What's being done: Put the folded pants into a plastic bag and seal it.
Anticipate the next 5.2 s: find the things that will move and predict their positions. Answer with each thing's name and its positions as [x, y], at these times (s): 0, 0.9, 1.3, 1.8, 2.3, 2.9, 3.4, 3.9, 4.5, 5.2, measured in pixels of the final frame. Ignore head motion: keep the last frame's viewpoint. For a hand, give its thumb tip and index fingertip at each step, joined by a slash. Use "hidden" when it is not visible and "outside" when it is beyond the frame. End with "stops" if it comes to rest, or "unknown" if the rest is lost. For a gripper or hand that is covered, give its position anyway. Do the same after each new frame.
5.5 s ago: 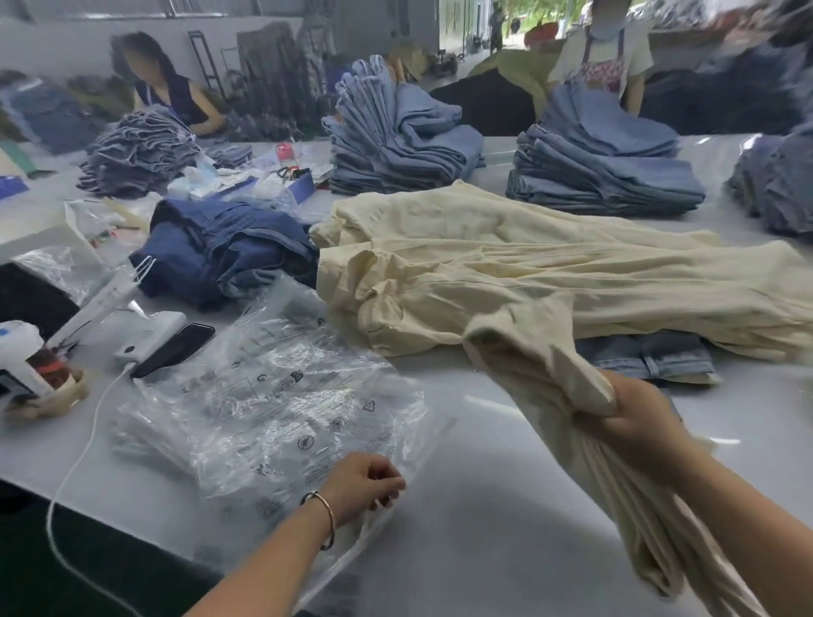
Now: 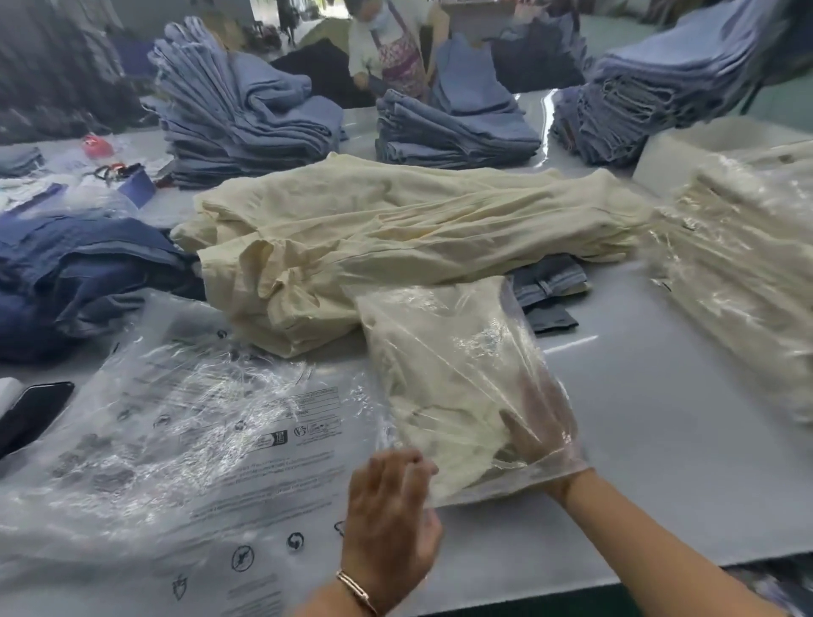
folded beige pants: [457, 388] [491, 400] [507, 403] [521, 417] [502, 414] [492, 424] [485, 425] [476, 423] [476, 419] [598, 339]
clear plastic bag: [460, 388] [495, 398] [510, 401] [522, 417] [506, 422] [494, 436] [488, 436] [479, 435] [480, 428] [598, 326]
left hand: [432, 525]/[434, 479] [524, 521]/[544, 465] [548, 471]/[545, 444] [460, 529]/[420, 522] [378, 537]/[378, 566] [377, 577]/[377, 591] [381, 572]/[378, 590] [353, 552]/[353, 578] [370, 486]/[357, 483] [544, 362]/[531, 353]
right hand: [478, 422]/[518, 369] [612, 511]/[602, 501] [620, 513]/[619, 511] [638, 448]/[655, 470] [644, 494]/[652, 501] [572, 526]/[566, 571] [380, 582]/[383, 588] [558, 526]/[564, 537] [614, 456]/[623, 471] [648, 347]/[640, 344]

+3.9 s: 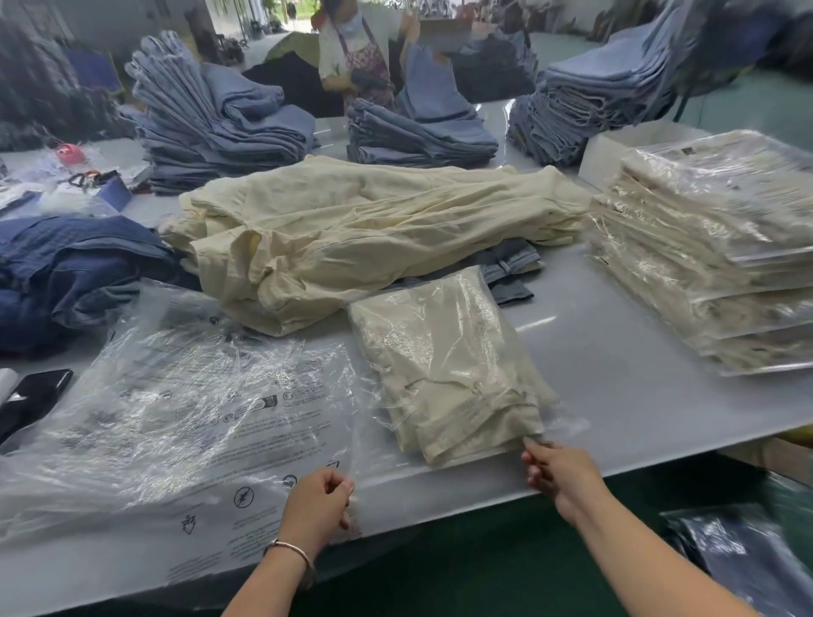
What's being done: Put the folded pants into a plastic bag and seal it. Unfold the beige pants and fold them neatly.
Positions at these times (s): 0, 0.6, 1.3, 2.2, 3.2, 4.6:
folded beige pants: [447, 366] [448, 364] [525, 297] [755, 171] hidden [640, 169]
clear plastic bag: [450, 373] [451, 370] [501, 302] [755, 180] hidden [640, 166]
beige pants: [387, 242] [387, 242] [387, 242] [387, 242] [420, 250] [414, 296]
left hand: [349, 481]/[350, 498] [361, 424]/[350, 426] [499, 313]/[489, 307] [741, 171]/[708, 190] [327, 321]/[333, 320] [312, 234]/[334, 259]
right hand: [518, 447]/[523, 454] [560, 389]/[568, 401] [576, 293]/[572, 293] [768, 170]/[777, 162] [398, 256]/[395, 214] [403, 305]/[403, 287]

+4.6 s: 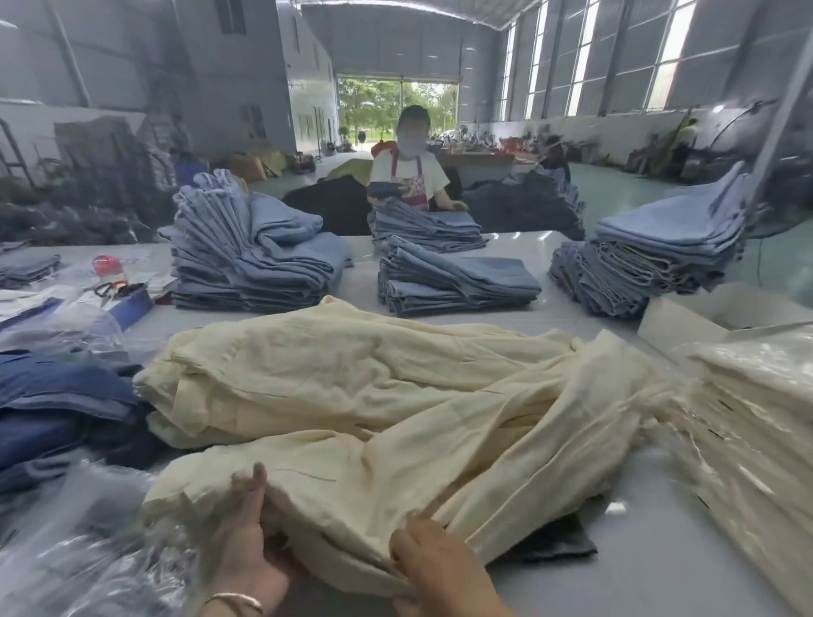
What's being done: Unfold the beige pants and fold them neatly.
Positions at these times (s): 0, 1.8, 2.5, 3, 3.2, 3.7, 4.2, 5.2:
beige pants: [426, 490] [415, 525] [387, 559] outside outside outside outside outside
left hand: [276, 459]/[311, 476] [256, 518]/[269, 493] [110, 610]/[113, 594] outside outside outside outside outside
right hand: [393, 594]/[399, 550] [498, 572]/[477, 499] outside outside outside [107, 579]/[111, 544] [95, 536]/[101, 526] [322, 605]/[329, 560]

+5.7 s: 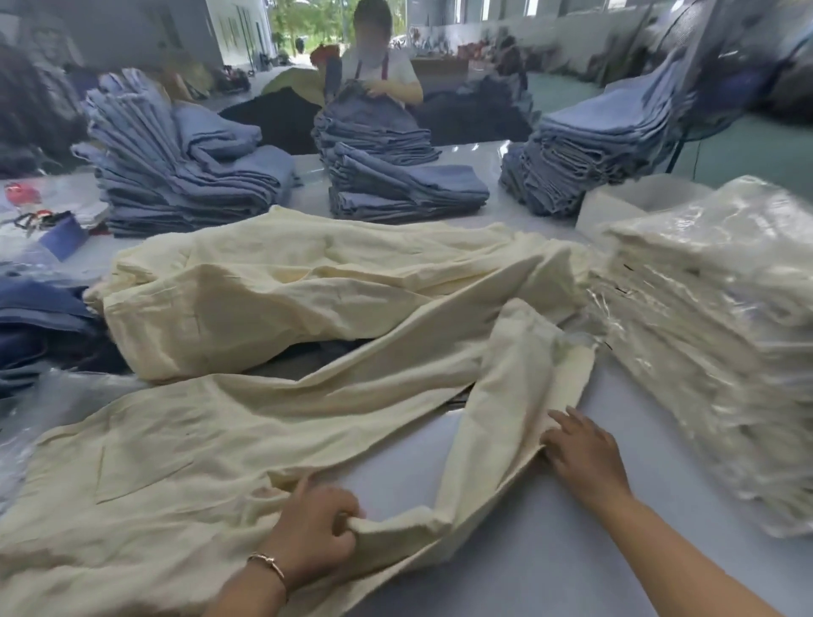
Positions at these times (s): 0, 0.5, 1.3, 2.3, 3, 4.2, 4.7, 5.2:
beige pants: [273, 477] [344, 469] [392, 454] [428, 413] [447, 396] [469, 359] [428, 404] [364, 436]
left hand: [348, 528]/[366, 516] [327, 478]/[332, 499] [283, 458]/[278, 444] [429, 329]/[423, 325] [454, 327]/[442, 345] [431, 244]/[438, 228] [437, 374]/[430, 366] [159, 440]/[156, 420]
right hand: [547, 446]/[533, 433] [596, 498]/[622, 503] [574, 326]/[566, 319] [571, 374]/[575, 346] [520, 308]/[542, 319] [600, 288]/[609, 256] [596, 314]/[608, 264] [396, 380]/[390, 361]

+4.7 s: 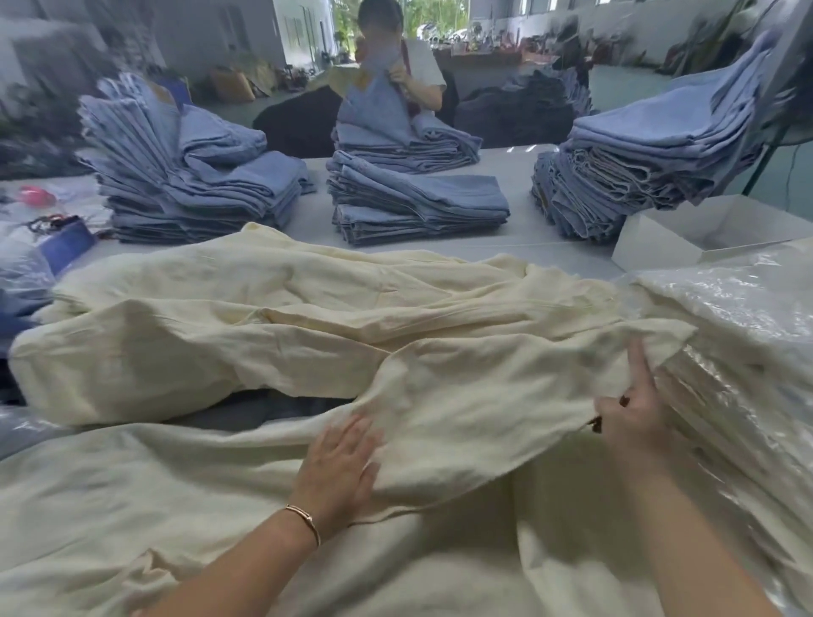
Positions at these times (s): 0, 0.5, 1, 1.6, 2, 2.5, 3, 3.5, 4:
beige pants: [356, 509] [262, 547] [204, 537] [81, 500] [146, 570] [168, 574] [152, 574] [149, 576] [186, 573]
left hand: [375, 466]/[378, 446] [29, 519]/[39, 488] outside/[3, 462] outside outside outside outside outside [25, 508]/[40, 461]
right hand: [603, 410]/[627, 340] [316, 474]/[315, 445] [223, 448]/[236, 421] [221, 350]/[214, 332] outside outside outside outside outside/[125, 598]

